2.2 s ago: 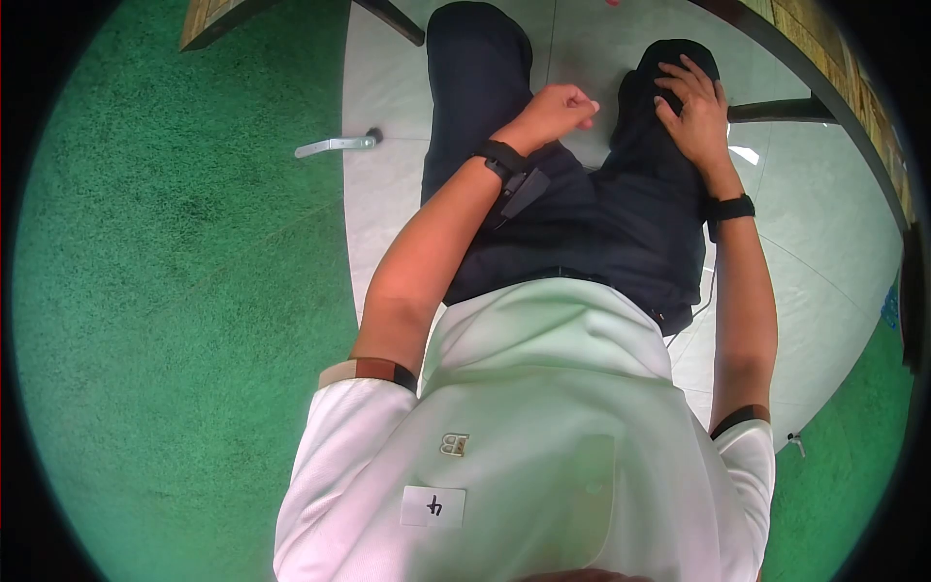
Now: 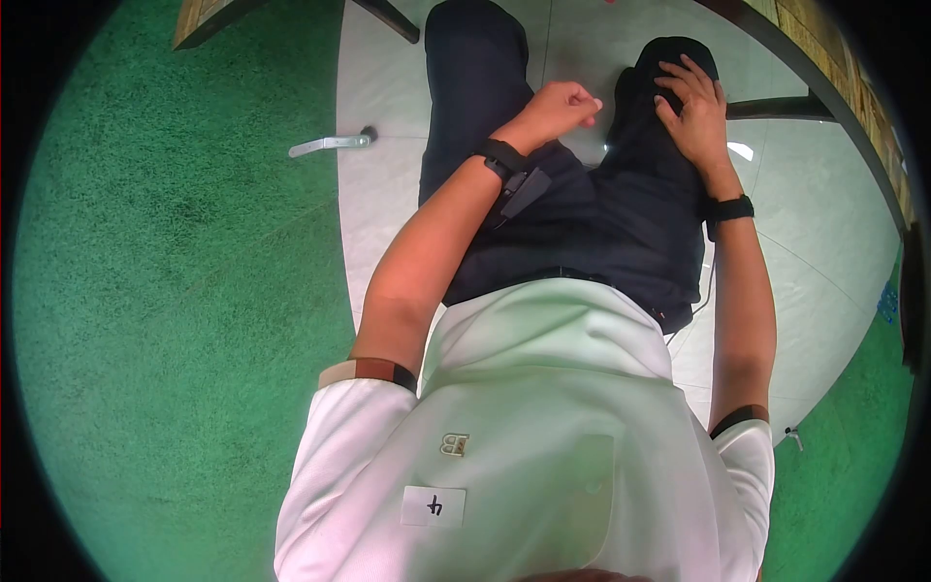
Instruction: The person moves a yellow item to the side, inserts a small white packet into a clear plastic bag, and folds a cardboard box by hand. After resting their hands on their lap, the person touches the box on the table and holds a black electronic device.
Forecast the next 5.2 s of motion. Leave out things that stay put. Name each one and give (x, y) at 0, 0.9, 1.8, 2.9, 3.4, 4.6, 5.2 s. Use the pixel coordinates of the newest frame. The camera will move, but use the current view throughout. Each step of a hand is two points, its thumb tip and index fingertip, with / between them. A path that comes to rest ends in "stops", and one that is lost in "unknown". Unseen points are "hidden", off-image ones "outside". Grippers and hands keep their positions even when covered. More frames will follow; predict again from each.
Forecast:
left hand: (599, 105)/(592, 108) (599, 105)/(592, 109) (599, 105)/(593, 109) (599, 108)/(592, 112) (598, 108)/(591, 112) (512, 42)/(613, 71) (578, 94)/(620, 67)

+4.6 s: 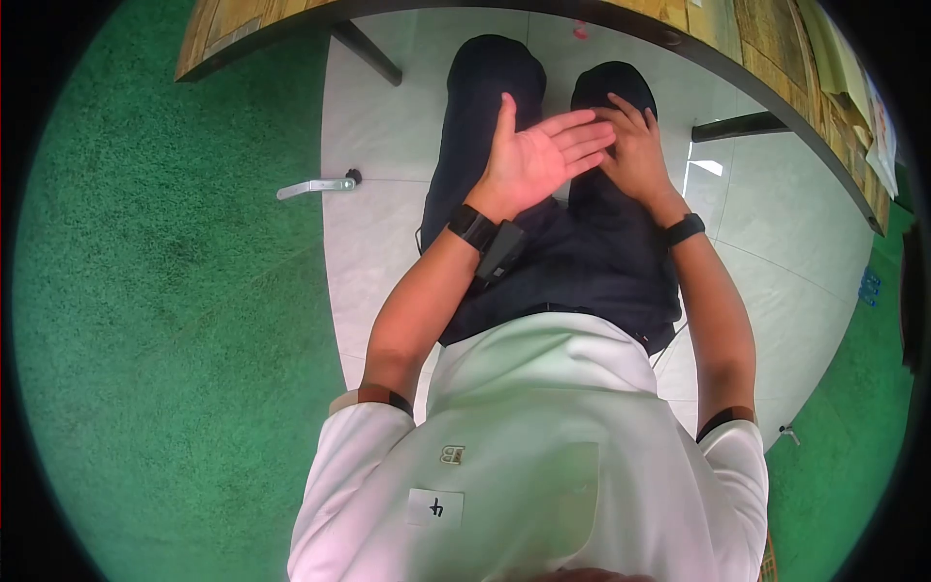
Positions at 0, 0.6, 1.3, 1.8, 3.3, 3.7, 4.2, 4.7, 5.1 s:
left hand: (502, 91)/(592, 113) (563, 138)/(599, 110) (568, 151)/(611, 117) (568, 149)/(611, 117) (546, 131)/(562, 112) (520, 137)/(530, 127) (539, 157)/(544, 151) (551, 161)/(554, 153) (559, 169)/(561, 161)
right hand: (600, 146)/(597, 127) (593, 149)/(585, 128) (594, 152)/(582, 128) (592, 151)/(582, 127) (613, 144)/(614, 128) (628, 150)/(629, 135) (633, 135)/(631, 115) (632, 142)/(635, 105) unknown

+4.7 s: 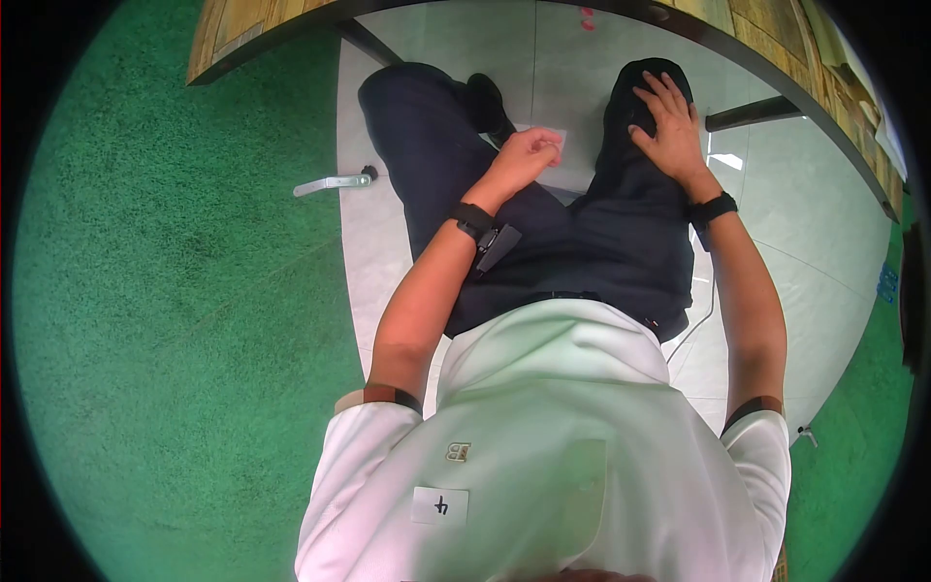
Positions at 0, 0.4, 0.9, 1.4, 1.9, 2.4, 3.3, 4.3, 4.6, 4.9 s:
left hand: (556, 148)/(560, 140) (565, 155)/(568, 148) (579, 160)/(580, 154) (592, 157)/(592, 153) (589, 150)/(588, 148) (593, 142)/(594, 136) stops

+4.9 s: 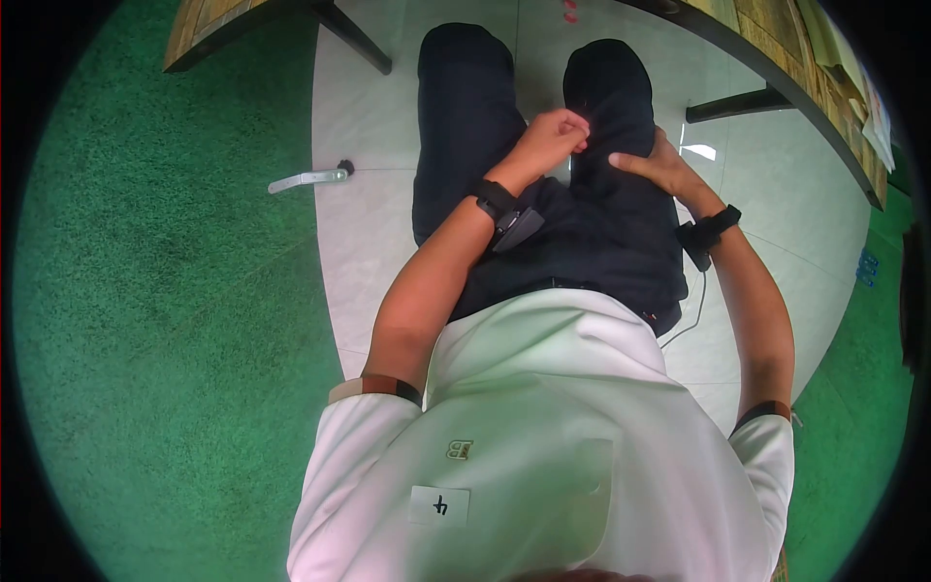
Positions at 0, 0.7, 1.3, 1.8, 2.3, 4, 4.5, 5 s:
right hand: (612, 158)/(641, 131) (627, 142)/(638, 125) (625, 145)/(648, 126) (624, 145)/(649, 127) (625, 142)/(646, 130) (633, 134)/(647, 125) stops

